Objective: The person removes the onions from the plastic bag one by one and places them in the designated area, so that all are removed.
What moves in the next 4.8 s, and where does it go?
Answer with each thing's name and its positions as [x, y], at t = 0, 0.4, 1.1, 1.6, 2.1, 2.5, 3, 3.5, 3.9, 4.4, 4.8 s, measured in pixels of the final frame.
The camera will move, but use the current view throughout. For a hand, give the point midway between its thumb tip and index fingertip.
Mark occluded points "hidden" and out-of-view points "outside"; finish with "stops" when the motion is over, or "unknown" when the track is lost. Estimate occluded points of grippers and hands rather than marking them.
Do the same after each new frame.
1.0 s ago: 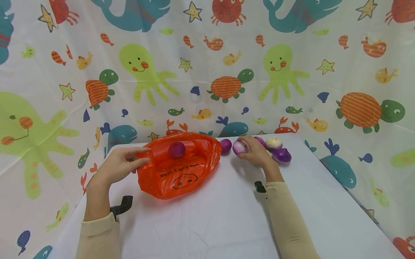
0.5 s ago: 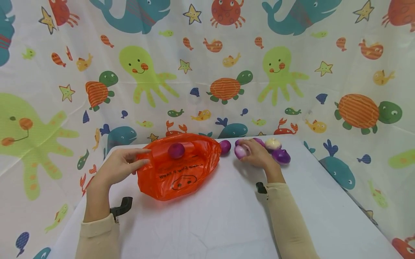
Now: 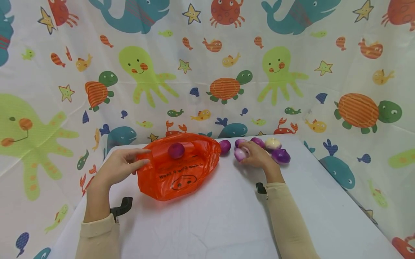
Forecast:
right hand: [236, 154] [236, 155] [238, 157] [239, 156] [239, 156] [237, 156] [229, 150] [203, 147] [182, 152] [172, 155] [171, 156]

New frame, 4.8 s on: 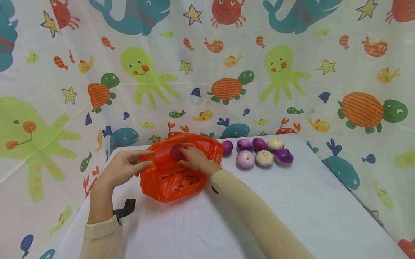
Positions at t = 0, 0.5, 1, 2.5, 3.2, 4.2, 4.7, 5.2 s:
dark purple onion: [178, 152] [177, 152] [176, 153] [183, 156] [203, 147] [228, 147] [231, 149] [227, 155]
right hand: [173, 157] [170, 157] [170, 157] [175, 158] [195, 148] [221, 148] [225, 149] [221, 157]

